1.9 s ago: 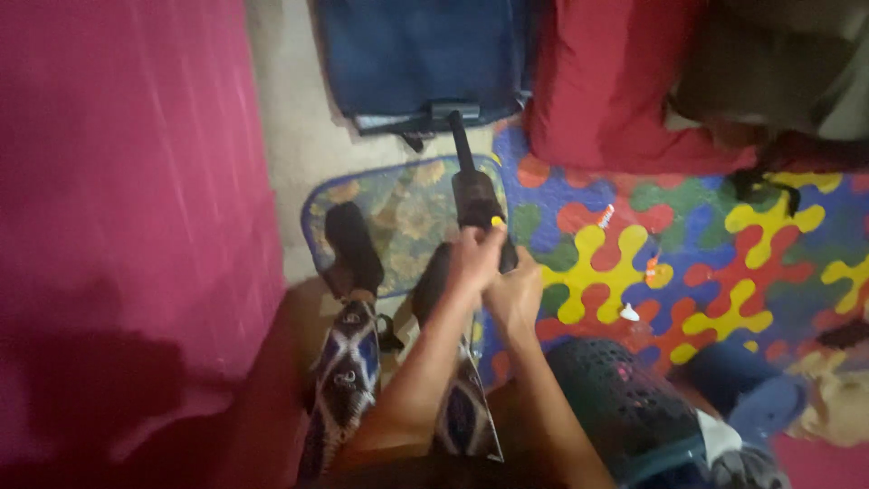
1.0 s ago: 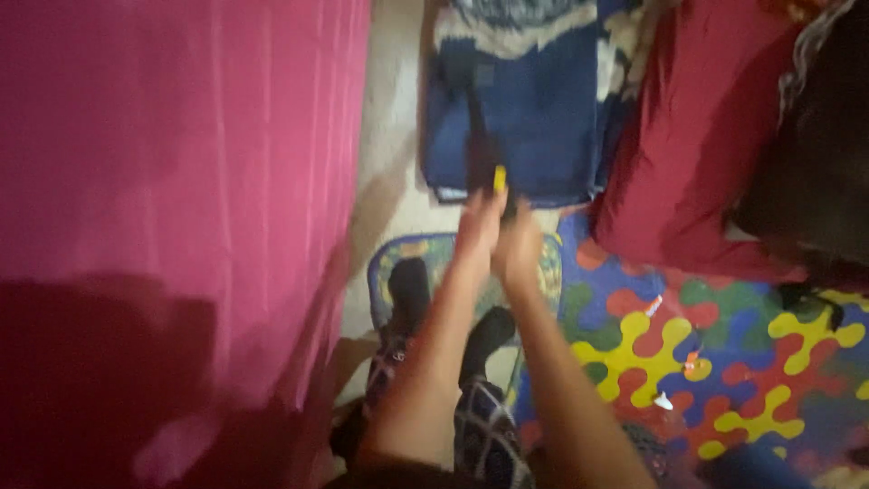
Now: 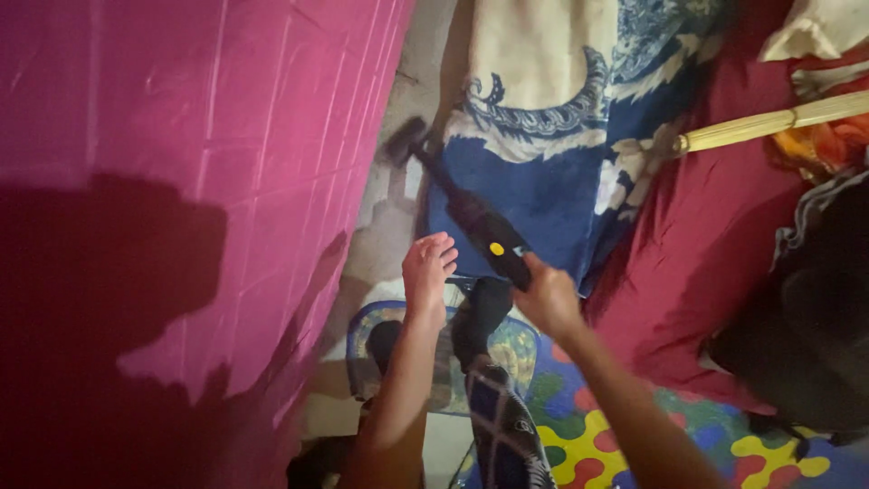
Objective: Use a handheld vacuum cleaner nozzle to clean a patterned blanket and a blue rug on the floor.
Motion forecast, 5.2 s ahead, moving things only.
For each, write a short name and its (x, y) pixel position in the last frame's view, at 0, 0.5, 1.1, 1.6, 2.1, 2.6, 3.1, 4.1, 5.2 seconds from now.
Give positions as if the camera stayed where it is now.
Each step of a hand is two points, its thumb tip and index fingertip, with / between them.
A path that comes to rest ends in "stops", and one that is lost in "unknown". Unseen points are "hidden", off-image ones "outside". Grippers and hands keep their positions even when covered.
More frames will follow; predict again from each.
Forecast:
black handheld vacuum cleaner: (478, 223) (554, 87) (578, 315) (585, 313) (626, 306) (620, 311) (599, 281) (591, 266) (559, 418)
blue and cream floral blanket: (550, 122) (550, 122) (550, 122) (550, 122) (519, 189) (501, 186) (501, 183) (490, 183) (500, 190)
left hand: (441, 244)/(443, 240) (471, 224)/(473, 222) (486, 236)/(489, 234) (539, 265)/(539, 255) (567, 251)/(579, 242) (506, 222)/(475, 211) (487, 229)/(481, 228) (372, 230)/(362, 206) (387, 237)/(361, 220)
right hand: (518, 283)/(525, 255) (588, 155)/(601, 129) (586, 390)/(597, 376) (570, 386)/(581, 383) (624, 380)/(627, 385) (620, 396)/(622, 397) (578, 340)/(588, 339) (599, 297)/(587, 313) (568, 475)/outside

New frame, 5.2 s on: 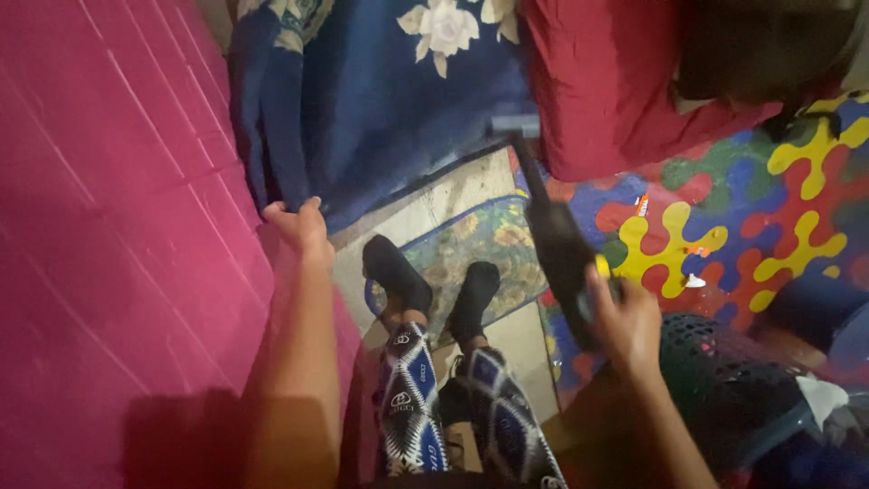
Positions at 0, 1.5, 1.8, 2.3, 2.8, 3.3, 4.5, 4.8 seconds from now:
black handheld vacuum cleaner: (557, 236) outside (458, 123) (443, 6) outside (233, 36) (378, 277) (440, 208)
blue and cream floral blanket: (380, 88) (359, 57) (355, 47) (363, 24) outside outside (343, 97) (327, 160)
left hand: (319, 201)/(290, 204) (315, 205)/(281, 196) (320, 205)/(286, 200) (324, 120)/(270, 101) (240, 164)/(221, 164) (239, 171)/(223, 131) (283, 253)/(270, 235) (226, 272)/(207, 266)
right hand: (590, 272)/(606, 291) (461, 14)/(495, 36) (476, 160)/(495, 166) (469, 50)/(490, 77) (435, 57)/(440, 81) (288, 47)/(312, 89) (417, 299)/(429, 313) (478, 231)/(489, 258)

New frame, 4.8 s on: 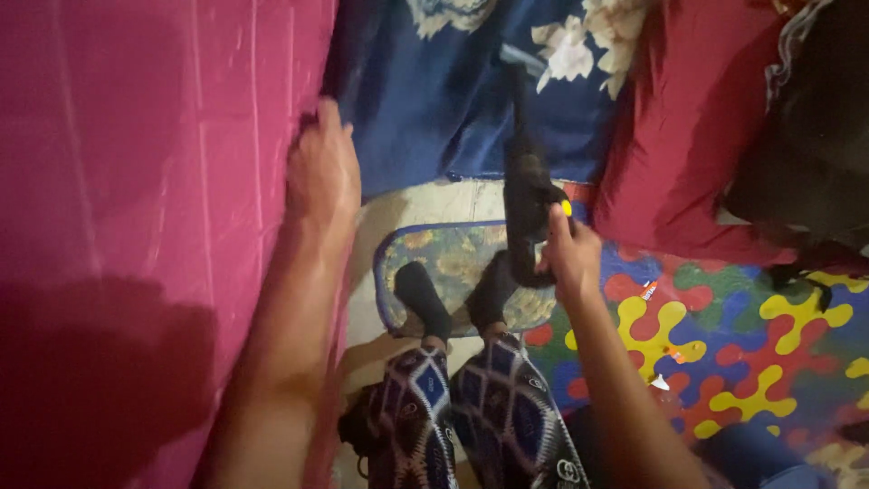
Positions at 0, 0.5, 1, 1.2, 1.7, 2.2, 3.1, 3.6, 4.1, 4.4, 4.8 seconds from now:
black handheld vacuum cleaner: (527, 177) (470, 253) (570, 181) (600, 140) outside outside outside outside outside outside outside
blue and cream floral blanket: (468, 82) (482, 84) (493, 44) outside outside outside outside outside outside outside outside
left hand: (343, 122)/(328, 110) (349, 160)/(347, 146) (387, 165)/(385, 163) (382, 145)/(393, 148) (475, 44)/(471, 51) outside outside outside outside outside outside
right hand: (551, 210)/(545, 240) (494, 277)/(500, 301) (593, 215)/(585, 235) (634, 182)/(620, 209) outside outside outside outside outside outside outside

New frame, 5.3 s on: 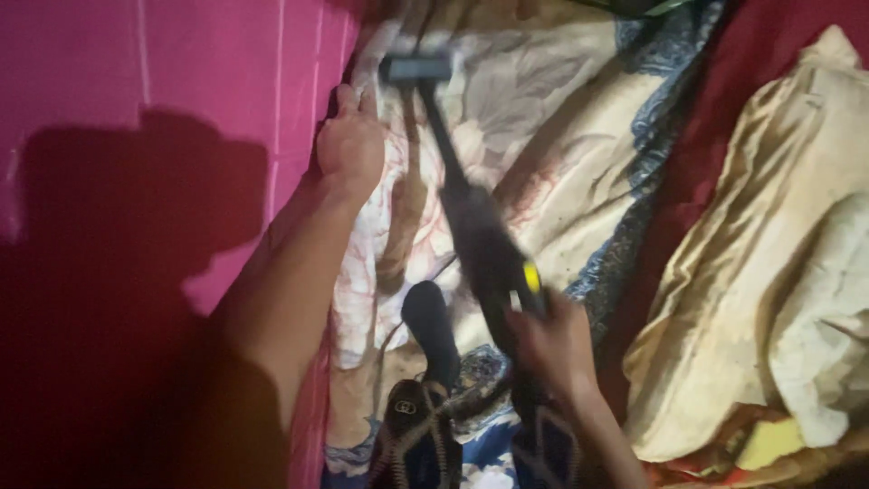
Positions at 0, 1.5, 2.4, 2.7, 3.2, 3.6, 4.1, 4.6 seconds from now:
black handheld vacuum cleaner: (481, 234) (685, 273) (593, 267) (588, 242) (585, 206) (560, 237) (563, 237) (550, 234)
left hand: (365, 121)/(362, 82) (543, 177)/(544, 171) (534, 123)/(540, 112) (533, 120)/(540, 108) (520, 121)/(533, 106) (520, 113)/(525, 109) stops
right hand: (513, 311)/(515, 304) (703, 355)/(716, 360) (575, 330)/(593, 345) (575, 302)/(583, 322) (577, 270)/(570, 283) (548, 297)/(544, 308) (551, 292)/(551, 309) (544, 290)/(548, 300)

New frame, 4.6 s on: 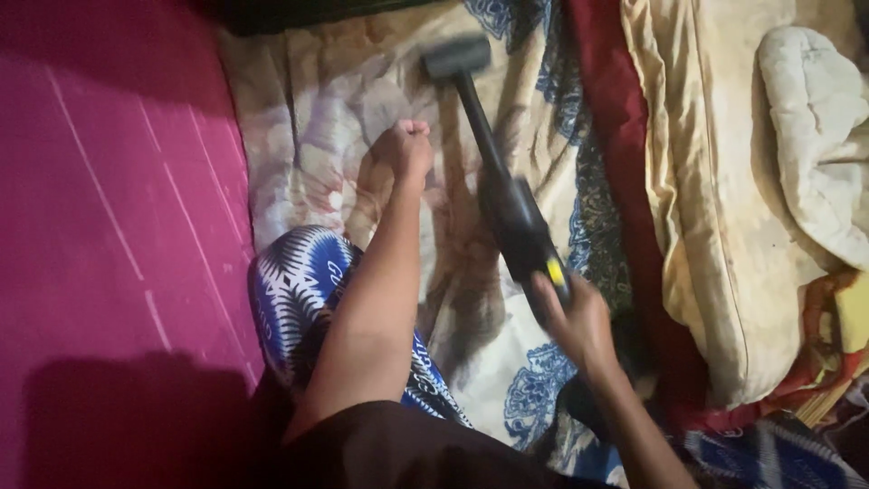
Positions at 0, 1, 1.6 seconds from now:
black handheld vacuum cleaner: (513, 217) (519, 216) (525, 175)
right hand: (541, 277)/(552, 284) (535, 273)/(547, 284) (544, 238)/(550, 255)

